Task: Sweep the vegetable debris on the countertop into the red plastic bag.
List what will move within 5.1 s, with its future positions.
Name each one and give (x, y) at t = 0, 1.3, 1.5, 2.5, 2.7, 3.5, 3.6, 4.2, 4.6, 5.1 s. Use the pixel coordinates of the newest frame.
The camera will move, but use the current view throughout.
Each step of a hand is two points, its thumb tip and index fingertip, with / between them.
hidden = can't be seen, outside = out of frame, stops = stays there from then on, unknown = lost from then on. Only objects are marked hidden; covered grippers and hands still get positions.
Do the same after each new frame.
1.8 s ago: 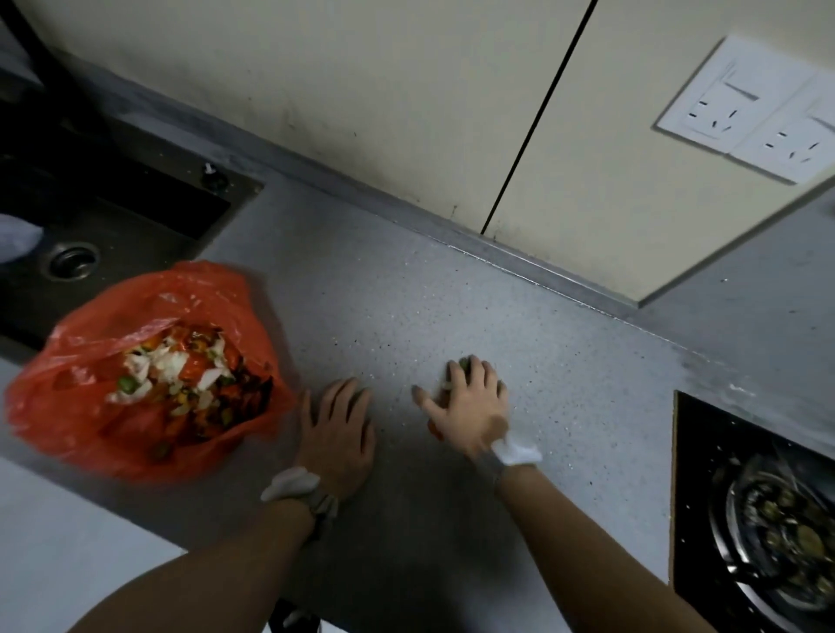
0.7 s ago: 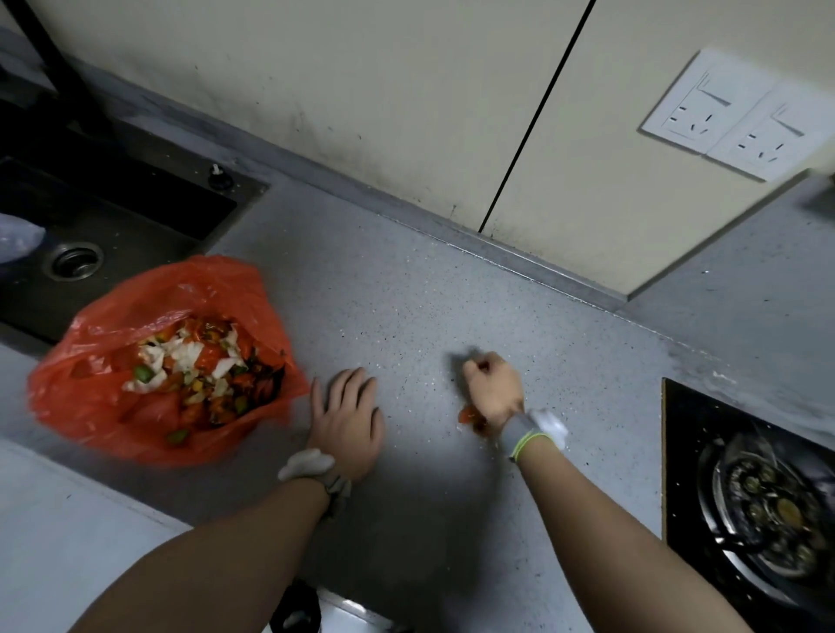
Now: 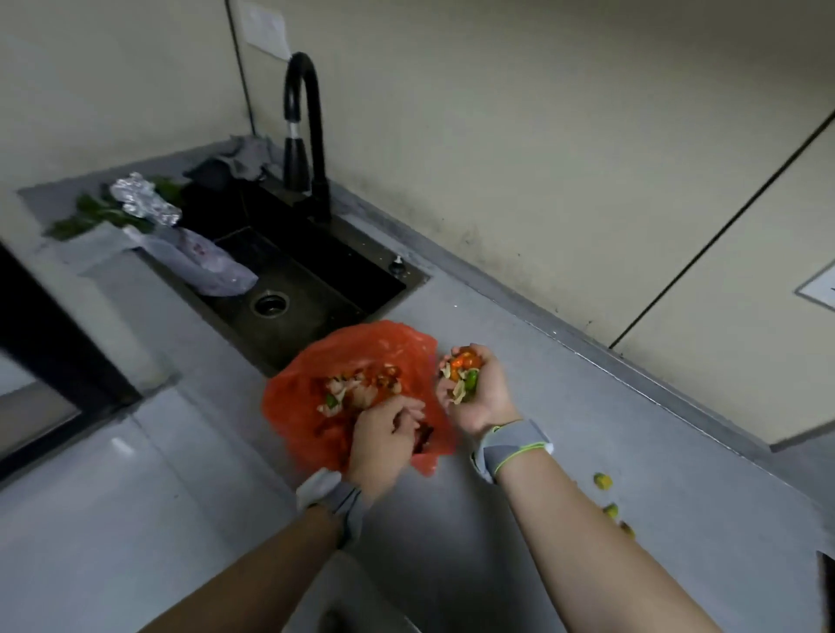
small bunch of red and green pepper scraps: (613, 513) (613, 513) (613, 513) (613, 513) (614, 526) (588, 512) (572, 502) (575, 487) (577, 477) hidden
left hand: (401, 414)/(425, 410) (301, 325)/(336, 328) (326, 318)/(358, 321) (538, 465)/(534, 454) (518, 495)/(515, 466) (516, 507)/(511, 466) (516, 509)/(512, 466) (512, 514)/(513, 469) (504, 502)/(514, 490) (353, 407)/(372, 403)
right hand: (463, 347)/(457, 355) (333, 389)/(321, 375) (365, 398)/(358, 375) (607, 505)/(619, 474) (606, 495)/(621, 468) (549, 506)/(588, 471) (536, 497)/(562, 460) (573, 481)/(572, 481) (561, 454)/(569, 462) (385, 348)/(380, 362)

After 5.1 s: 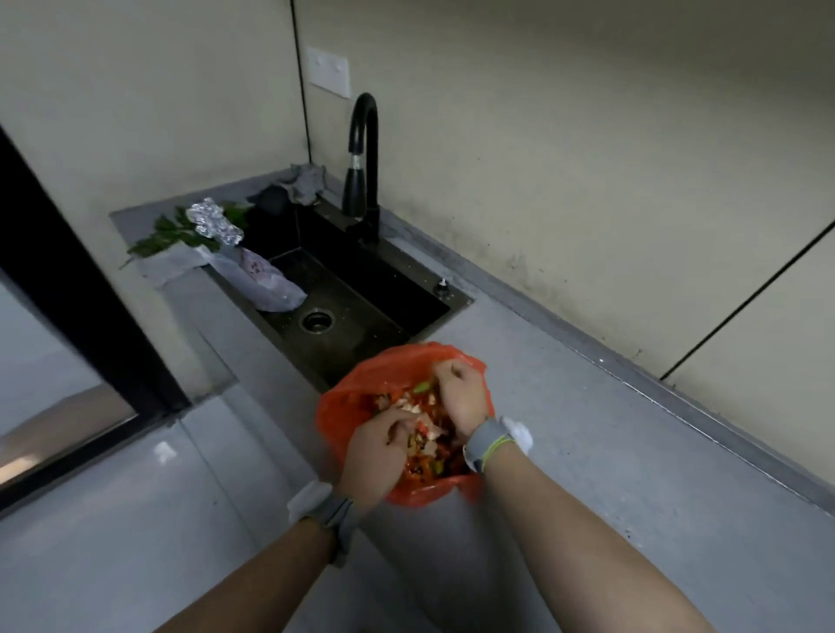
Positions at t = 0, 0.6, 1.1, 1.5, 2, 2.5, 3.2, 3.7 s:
left hand: (403, 423)/(420, 419) (383, 348)/(401, 360) (397, 361)/(416, 356) (514, 377)/(521, 370) (544, 547)/(549, 516) (507, 509)/(519, 506) (366, 360)/(386, 366) (393, 353)/(412, 355)
right hand: (433, 367)/(429, 380) (397, 387)/(379, 374) (395, 385)/(389, 356) (557, 494)/(558, 466) outside/(690, 626) (544, 459)/(539, 455) (405, 420)/(397, 401) (409, 424)/(400, 395)

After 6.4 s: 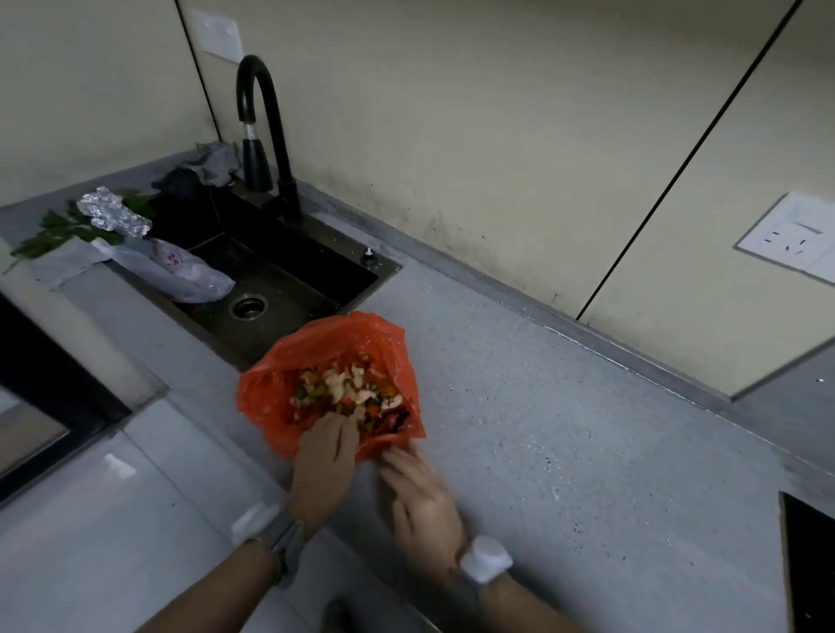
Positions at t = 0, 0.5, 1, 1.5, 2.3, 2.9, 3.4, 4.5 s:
left hand: (349, 418)/(354, 439) (370, 491)/(373, 484) (445, 468)/(444, 438) (455, 478)/(445, 445) (471, 442)/(448, 407) stops
right hand: (397, 489)/(381, 460) (371, 570)/(366, 526) (470, 591)/(453, 547) (499, 503)/(495, 460) (623, 471)/(659, 464) (731, 443)/(754, 465) (566, 417)/(586, 393) (524, 393)/(516, 361)

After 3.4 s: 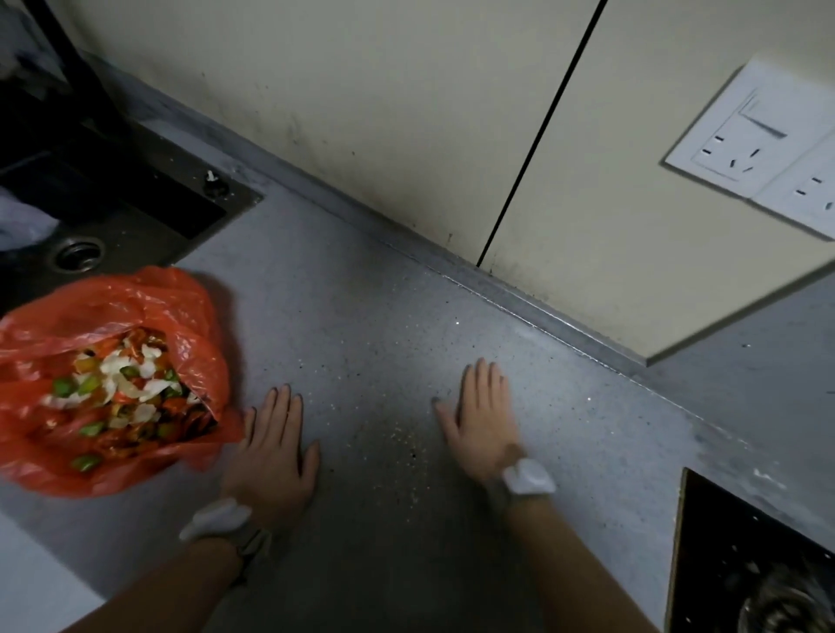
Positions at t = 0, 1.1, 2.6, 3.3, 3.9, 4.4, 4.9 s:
red plastic bag: (111, 382) (111, 382) (111, 382) (99, 383) stops
left hand: (315, 439)/(292, 393) (315, 438)/(293, 392) (309, 434)/(275, 385) (206, 437)/(196, 385) (271, 440)/(249, 397) (320, 500)/(313, 445) (259, 506)/(261, 451)
right hand: (440, 397)/(475, 362) (386, 371)/(382, 326) (285, 380)/(268, 342) (271, 389)/(264, 348) (434, 382)/(430, 340) (343, 545)/(347, 471) (336, 521)/(325, 457)

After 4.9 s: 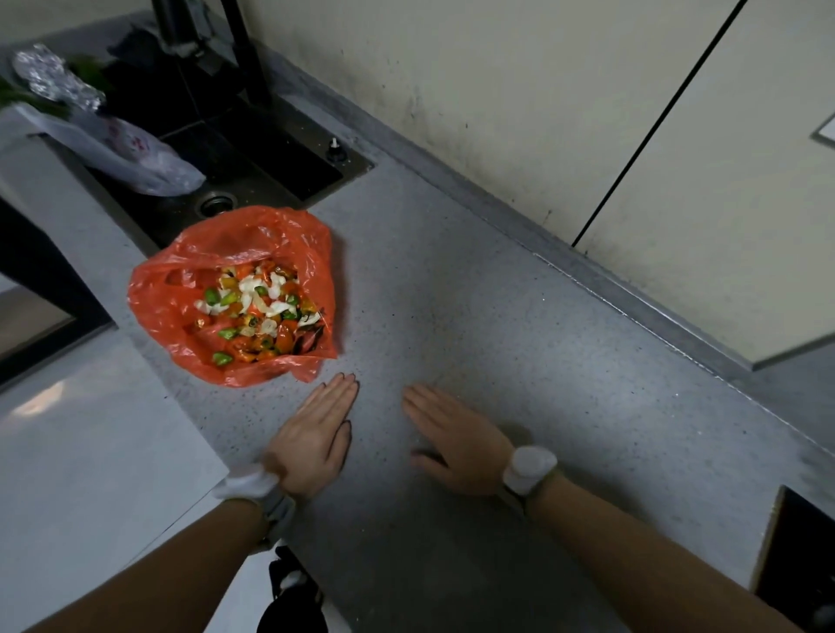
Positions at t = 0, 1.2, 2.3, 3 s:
left hand: (348, 420)/(354, 376) (345, 420)/(351, 378) (303, 458)/(334, 428) (306, 552)/(324, 575)
right hand: (411, 449)/(407, 393) (369, 455)/(387, 408) (379, 468)/(357, 474) (406, 480)/(380, 477)

